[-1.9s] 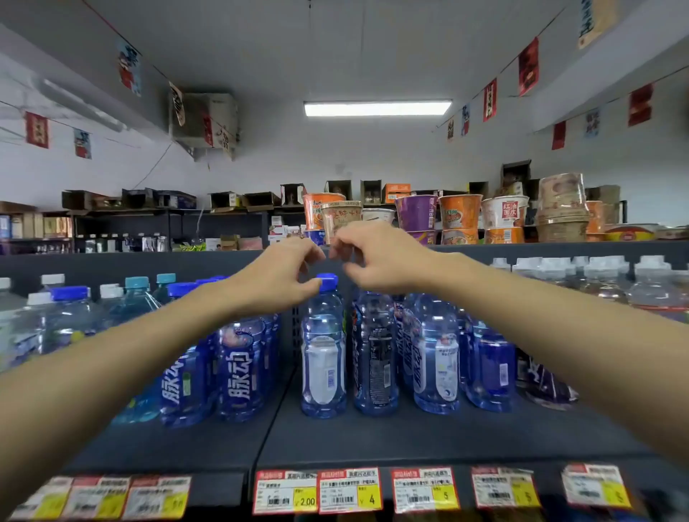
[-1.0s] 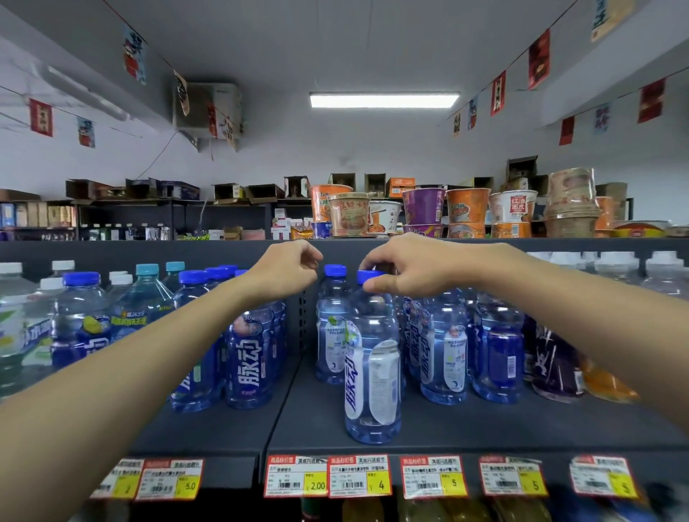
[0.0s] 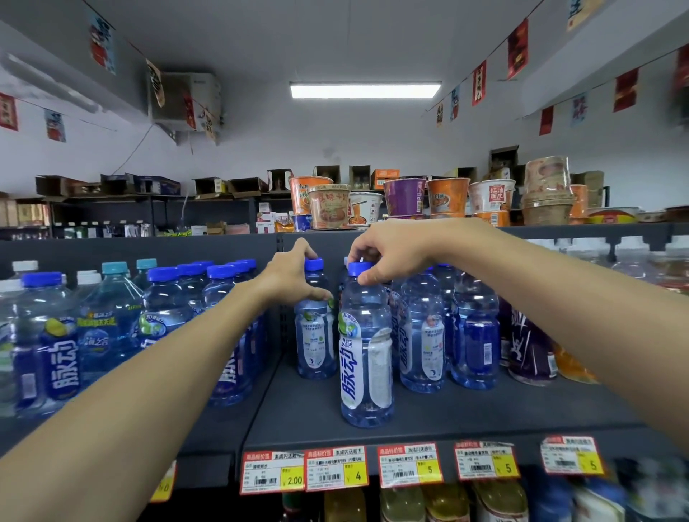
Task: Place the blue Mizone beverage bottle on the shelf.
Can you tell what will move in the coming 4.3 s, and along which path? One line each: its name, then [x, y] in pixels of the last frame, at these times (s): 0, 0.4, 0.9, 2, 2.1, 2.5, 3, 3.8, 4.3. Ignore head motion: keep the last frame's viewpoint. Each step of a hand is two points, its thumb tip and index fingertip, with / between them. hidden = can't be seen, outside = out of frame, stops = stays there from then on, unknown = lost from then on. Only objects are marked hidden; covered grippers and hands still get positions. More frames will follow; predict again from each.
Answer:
white-label lime Mizone bottle: [366, 348] [366, 348] [364, 348] [340, 347] [329, 344] [323, 343] [317, 345] [304, 335] [294, 345]
white-label lime Mizone bottle: [314, 322] [308, 327] [305, 327] [329, 318] stops
left hand: [331, 297]/[312, 262] [307, 300]/[306, 263] [315, 323]/[315, 255] [297, 271]/[291, 233] [281, 256]/[289, 233] [314, 308]/[298, 252] [330, 349]/[318, 255] [322, 342]/[308, 258] [308, 350]/[296, 260]
right hand: [355, 279]/[350, 270] [337, 289]/[353, 273] [339, 288]/[346, 273] [331, 321]/[310, 260] [318, 321]/[298, 258] [308, 316]/[305, 257] [350, 290]/[344, 253] [342, 302]/[350, 259] [342, 301]/[348, 257]

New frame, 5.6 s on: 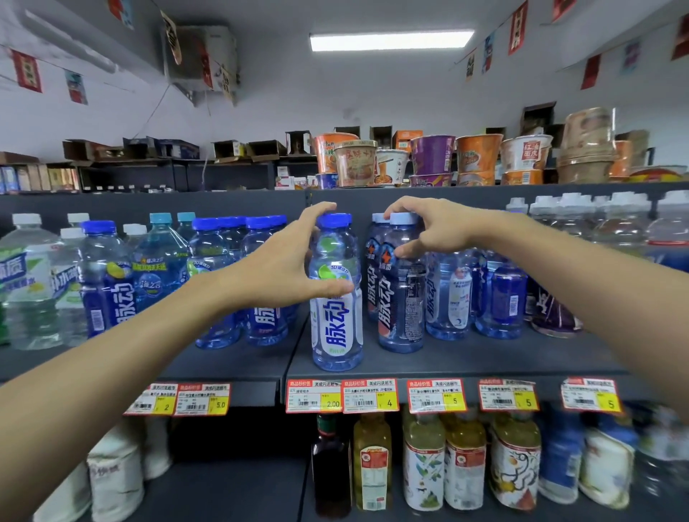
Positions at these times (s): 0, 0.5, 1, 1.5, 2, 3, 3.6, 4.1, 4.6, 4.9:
white-label lime Mizone bottle: [336, 296] [333, 289] [357, 305] [357, 305] [357, 305] [357, 305] [353, 296] [334, 295] [302, 297] [299, 297]
white-label lime Mizone bottle: [363, 269] [363, 269] [363, 269] [363, 269] [363, 269] [363, 269] [363, 269] [363, 269] [344, 273] [346, 276]
dark-label Mizone electrolyte bottle: [401, 285] [421, 289] [460, 292] [463, 289] [463, 289] [459, 291] [430, 291] [421, 300] stops
dark-label Mizone electrolyte bottle: [376, 269] [376, 269] [392, 269] [389, 273] [391, 277] [402, 281] [387, 283] stops
left hand: [353, 287]/[337, 200] [364, 209]/[360, 202] [406, 224]/[396, 202] [379, 254]/[394, 212] [413, 238]/[372, 232] [420, 255]/[376, 238] [377, 230]/[368, 205] [349, 249]/[347, 215] [321, 250]/[325, 212] [320, 250]/[325, 214]
right hand: [396, 252]/[386, 219] [401, 252]/[400, 221] [449, 252]/[439, 218] [451, 253]/[436, 218] [452, 252]/[436, 219] [446, 250]/[432, 217] [420, 252]/[412, 214] [372, 216]/[368, 200] [333, 227]/[335, 215] [330, 226]/[348, 225]

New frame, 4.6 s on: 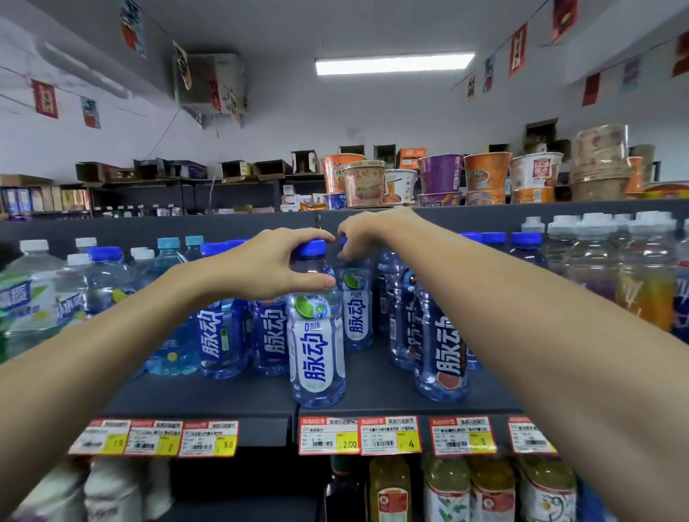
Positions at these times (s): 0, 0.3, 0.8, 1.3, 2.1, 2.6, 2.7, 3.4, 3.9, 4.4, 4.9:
white-label lime Mizone bottle: [315, 328] [313, 328] [317, 328] [320, 326] [353, 328] [360, 325] [360, 325] [359, 324] [367, 345] stops
dark-label Mizone electrolyte bottle: [441, 339] [441, 339] [441, 339] [441, 339] [441, 339] [443, 328] [439, 325] [436, 327] [456, 340] stops
white-label peach Mizone bottle: hidden hidden hidden hidden hidden hidden hidden hidden [495, 312] [498, 307] [604, 319]
left hand: [334, 277]/[337, 237] [334, 277]/[337, 239] [340, 275]/[339, 235] [343, 273]/[341, 237] [379, 272]/[371, 237] [384, 274]/[375, 236] [383, 273]/[373, 236] [384, 276]/[375, 236] [446, 234]/[438, 200] [470, 250]/[442, 231] [484, 239]/[475, 214]
right hand: [345, 251]/[346, 237] [341, 249]/[360, 248] [339, 250]/[347, 250] [341, 264]/[342, 248] [384, 232]/[387, 234] [418, 237]/[420, 247] [417, 237]/[418, 247] [414, 237]/[415, 242] [465, 218]/[460, 220] [464, 241]/[462, 239] [543, 241]/[535, 240]

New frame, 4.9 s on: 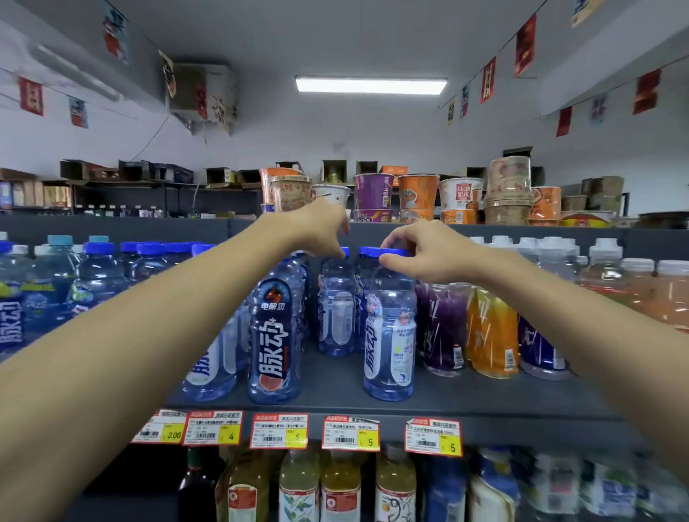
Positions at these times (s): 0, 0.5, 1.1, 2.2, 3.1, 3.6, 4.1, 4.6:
white-label peach Mizone bottle: [390, 326] [398, 327] [398, 327] [396, 328] [334, 328] stops
white-label peach Mizone bottle: [337, 305] [338, 307] [331, 316] [332, 318] hidden hidden hidden hidden
left hand: [344, 252]/[346, 229] [339, 274]/[337, 265] [359, 270]/[333, 260] [342, 291]/[329, 262] [313, 254]/[307, 256] [300, 249]/[306, 258] [307, 252]/[307, 255] [304, 277]/[297, 256]
right hand: [379, 256]/[382, 255] [390, 260]/[386, 258] [389, 259]/[388, 256] [389, 259]/[386, 255] [330, 276]/[333, 248] [325, 276]/[328, 246] stops

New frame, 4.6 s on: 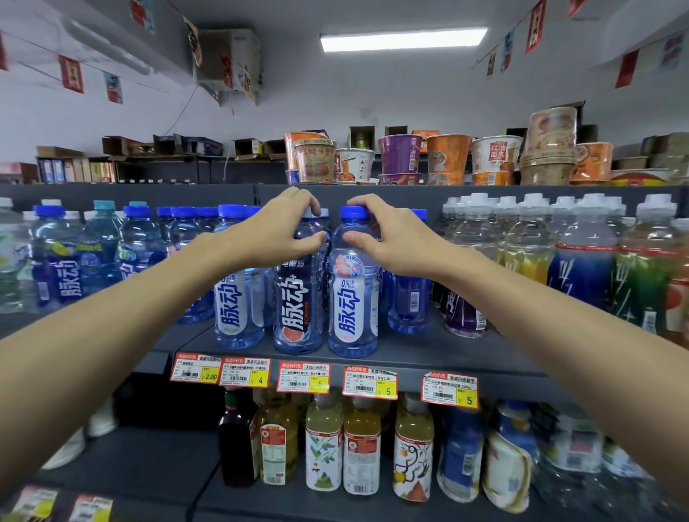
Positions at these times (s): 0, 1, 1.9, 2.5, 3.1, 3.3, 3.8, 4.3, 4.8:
dark-label Mizone electrolyte bottle: [299, 285] [319, 306] stops
blue-label lemon Mizone bottle: [408, 293] [409, 275] [461, 287] [460, 287] [459, 287] [459, 287] [459, 286] [444, 287] [423, 287]
blue-label lemon Mizone bottle: hidden [389, 253] [405, 269] [405, 268] [406, 273] [407, 271] [407, 268] [408, 266] [400, 261]
left hand: [325, 235]/[318, 215] [378, 221]/[369, 205] [401, 234]/[412, 206] [417, 220]/[391, 210] [424, 229]/[400, 224] [428, 242]/[405, 220] [407, 256]/[401, 217] [413, 234]/[408, 208] [406, 205]/[404, 206]
right hand: [345, 233]/[349, 206] [402, 219]/[409, 215] [451, 220]/[448, 211] [450, 217]/[448, 212] [452, 218]/[450, 210] [454, 219]/[449, 210] [445, 231]/[450, 210] [421, 241]/[440, 217] [414, 260]/[416, 207]

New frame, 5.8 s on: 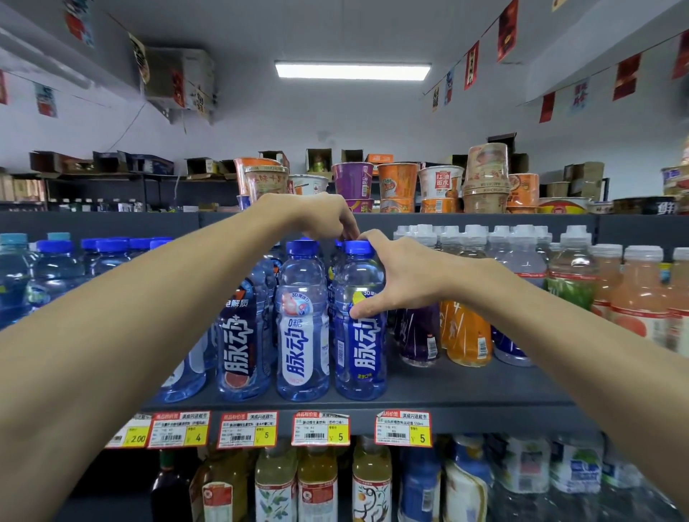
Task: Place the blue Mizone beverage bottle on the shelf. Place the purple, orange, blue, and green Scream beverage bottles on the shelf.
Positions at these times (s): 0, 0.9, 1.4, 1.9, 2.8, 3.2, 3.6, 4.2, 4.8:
blue-label lemon Mizone bottle: [361, 323] [367, 342] stops
purple Scream bottle: [418, 321] [418, 321] [421, 303] [471, 313] [510, 314] [509, 312] [511, 313] [511, 312] [498, 313]
purple Scream bottle: hidden [397, 292] [397, 292] [397, 292] [401, 301] [400, 302] [405, 303] stops
left hand: [328, 234]/[356, 241] [332, 214]/[358, 221] [384, 219]/[356, 245] [426, 218]/[411, 230] [435, 278]/[417, 232] [428, 280]/[419, 227] [439, 279]/[421, 229] [430, 293]/[421, 228] [441, 266]/[422, 199]
right hand: [349, 312]/[356, 245] [391, 258]/[401, 217] [403, 245]/[409, 229] [455, 244]/[445, 232] [494, 244]/[482, 231] [492, 246]/[482, 234] [493, 246]/[484, 233] [491, 247]/[481, 231] [489, 246]/[471, 220]

